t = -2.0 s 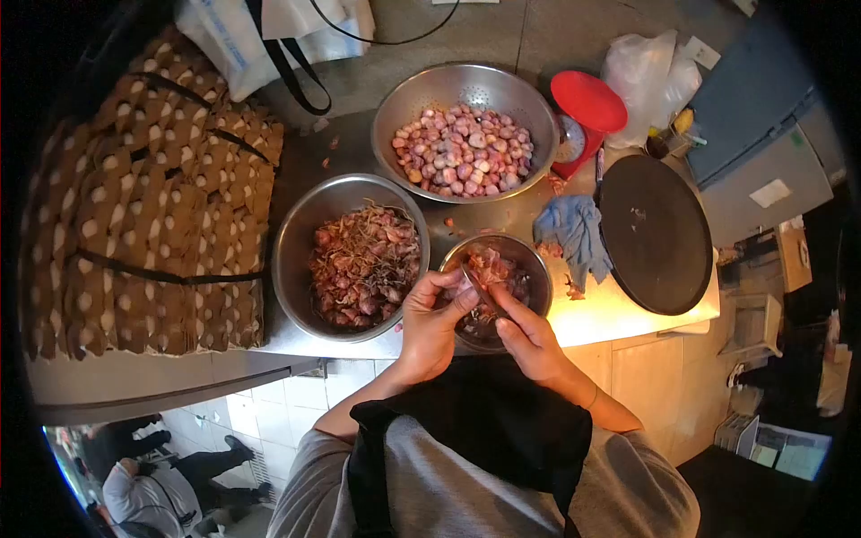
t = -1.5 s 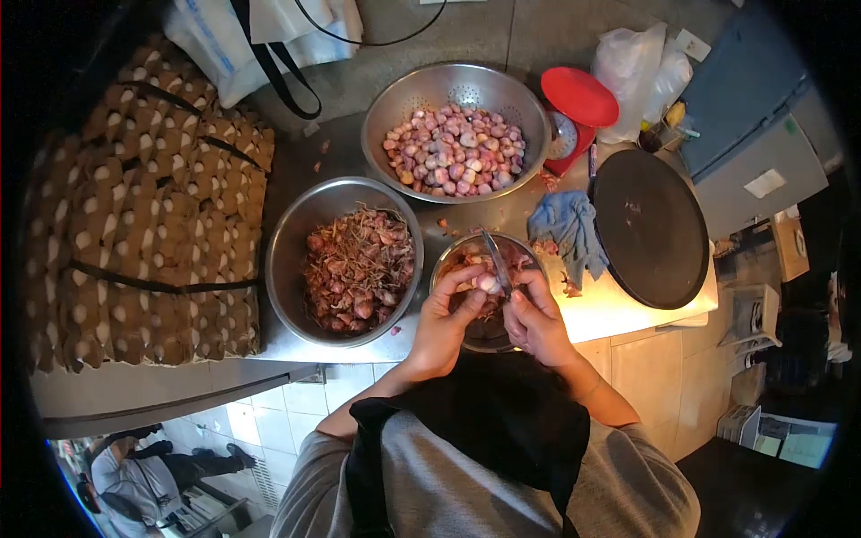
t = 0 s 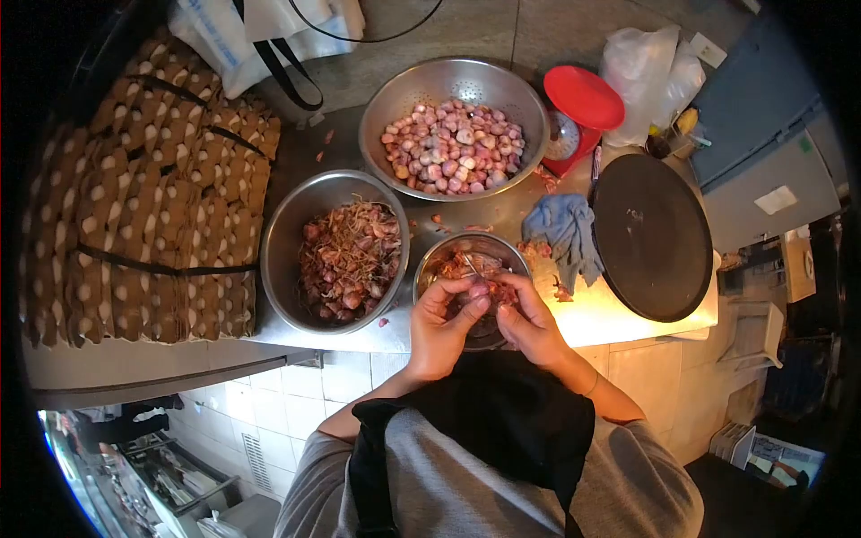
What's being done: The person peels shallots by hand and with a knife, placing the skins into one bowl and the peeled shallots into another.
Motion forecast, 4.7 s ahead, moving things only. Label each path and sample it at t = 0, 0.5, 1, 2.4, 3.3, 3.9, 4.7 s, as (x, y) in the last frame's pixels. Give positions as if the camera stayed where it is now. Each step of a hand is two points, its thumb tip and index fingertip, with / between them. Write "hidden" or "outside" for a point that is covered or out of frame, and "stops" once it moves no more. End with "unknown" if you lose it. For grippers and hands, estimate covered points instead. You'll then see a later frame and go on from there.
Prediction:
small paring knife: (482, 277) (487, 270) (502, 251) (484, 275) (495, 266) (480, 276) (483, 272)
shallot: (478, 291) (483, 290) (480, 289) (468, 279) stops
left hand: (479, 301)/(472, 282) (486, 299)/(482, 277) (476, 299)/(475, 271) (476, 293)/(456, 274) (467, 287)/(456, 271) stops
right hand: (501, 308)/(492, 284) (504, 293)/(503, 285) (520, 276)/(508, 253) (501, 308)/(489, 286) (510, 292)/(494, 269) (497, 304)/(487, 272) (498, 304)/(486, 279)

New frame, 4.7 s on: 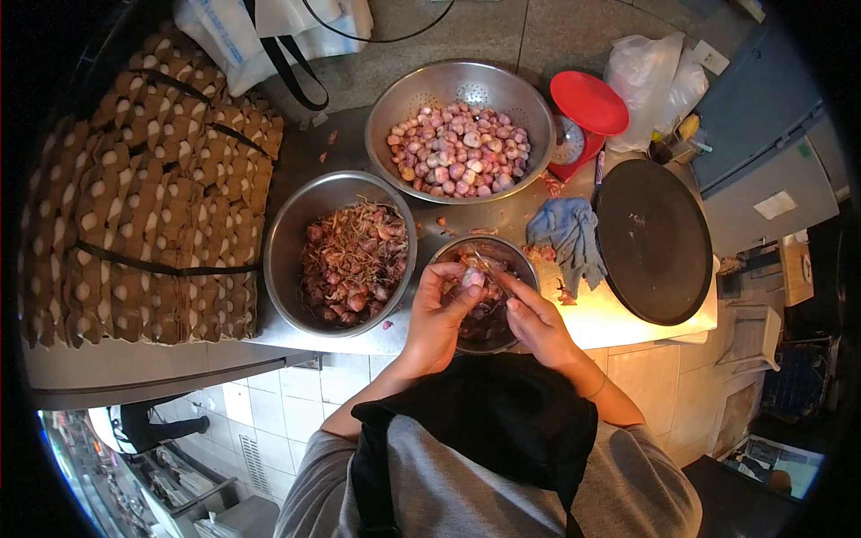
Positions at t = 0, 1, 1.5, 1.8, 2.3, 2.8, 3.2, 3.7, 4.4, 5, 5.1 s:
small paring knife: (492, 276) (499, 273) (508, 268) (486, 282) (504, 267) (486, 297) (489, 292) (488, 290) (502, 278) (523, 260) (525, 248)
left hand: (476, 289)/(461, 271) (468, 284)/(468, 265) (469, 285)/(470, 272) (476, 291)/(465, 270) (473, 288)/(469, 268) (482, 304)/(473, 281) (480, 303)/(473, 284) (481, 302)/(473, 284) (481, 300)/(481, 275) (478, 296)/(477, 269) (477, 295)/(477, 268)
right hand: (508, 307)/(496, 283) (515, 304)/(500, 273) (525, 304)/(510, 272) (509, 314)/(500, 280) (519, 302)/(507, 279) (510, 322)/(500, 284) (513, 318)/(501, 283) (514, 317)/(500, 286) (521, 302)/(507, 280) (536, 287)/(522, 265) (540, 279)/(530, 253)

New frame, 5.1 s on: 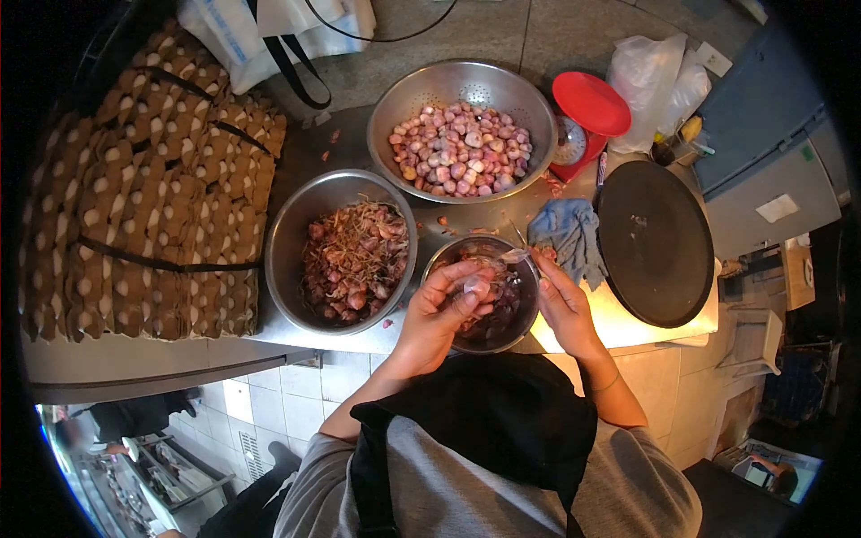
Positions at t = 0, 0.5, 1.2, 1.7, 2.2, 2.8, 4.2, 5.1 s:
small paring knife: (525, 247) (486, 291) (510, 260) (492, 268) (489, 276) (484, 279) (495, 277) (473, 303)
left hand: (475, 295)/(476, 267) (476, 296)/(477, 271) (460, 233)/(456, 212) (321, 203)/(322, 194) (345, 225)/(356, 215) (345, 235)/(340, 230) (372, 220)/(376, 213) (447, 273)/(452, 257)
right hand: (539, 279)/(530, 253) (508, 320)/(502, 279) (526, 300)/(515, 275) (513, 307)/(504, 281) (504, 306)/(496, 280) (502, 308)/(495, 283) (511, 310)/(505, 284) (497, 327)/(491, 286)

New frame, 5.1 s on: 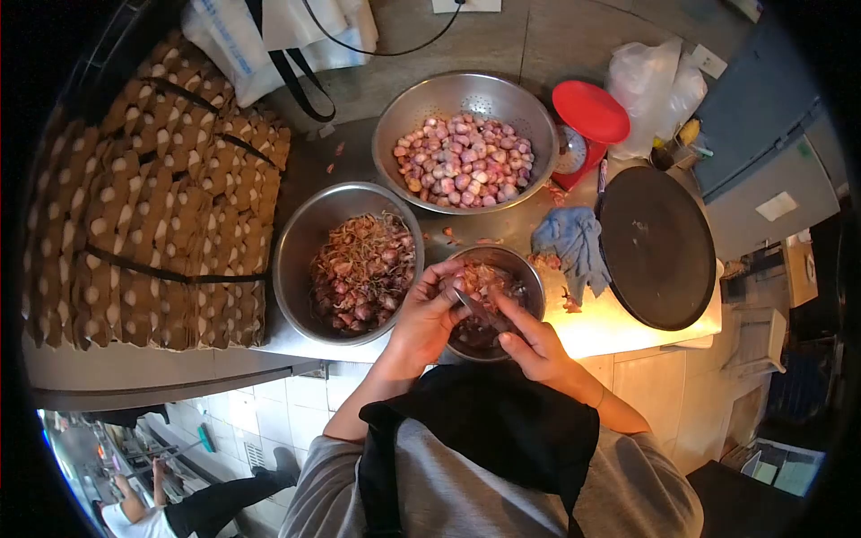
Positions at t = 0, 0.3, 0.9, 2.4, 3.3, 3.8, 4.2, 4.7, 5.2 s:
small paring knife: (480, 311) (504, 296) (496, 307) (503, 293) (490, 299) (501, 296) (474, 283) (366, 221) (498, 306)
shallot: (453, 291) (483, 297) (478, 295) (481, 285) (470, 288) (485, 301) (468, 311) (398, 309) (479, 298)
left hand: (455, 282)/(459, 267) (472, 299)/(475, 284) (472, 298)/(469, 286) (474, 293)/(471, 284) (464, 288)/(464, 271) (490, 313)/(486, 293) (473, 319)/(459, 287) (396, 314)/(393, 297) (479, 303)/(474, 291)
right hand: (505, 333)/(498, 294) (515, 314)/(501, 291) (516, 335)/(510, 300) (516, 322)/(501, 292) (516, 331)/(505, 302) (517, 327)/(498, 294) (503, 302)/(479, 298) (395, 243)/(380, 216) (517, 334)/(505, 302)

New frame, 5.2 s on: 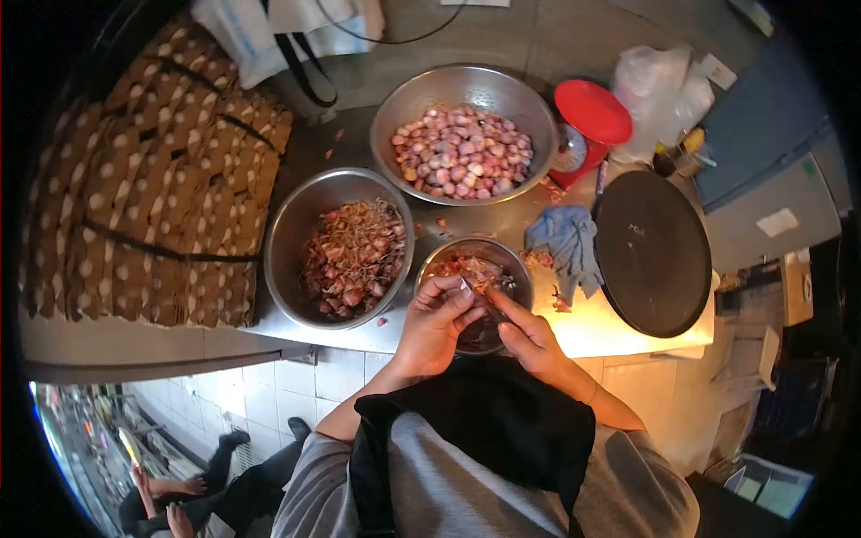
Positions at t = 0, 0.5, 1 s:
small paring knife: (483, 299) (499, 286) (491, 271)
shallot: (464, 289) (493, 297) (480, 286)
left hand: (464, 294)/(460, 282) (491, 309)/(485, 290) (477, 292)/(477, 275)
right hand: (500, 329)/(491, 296) (509, 312)/(503, 295) (510, 300)/(500, 291)

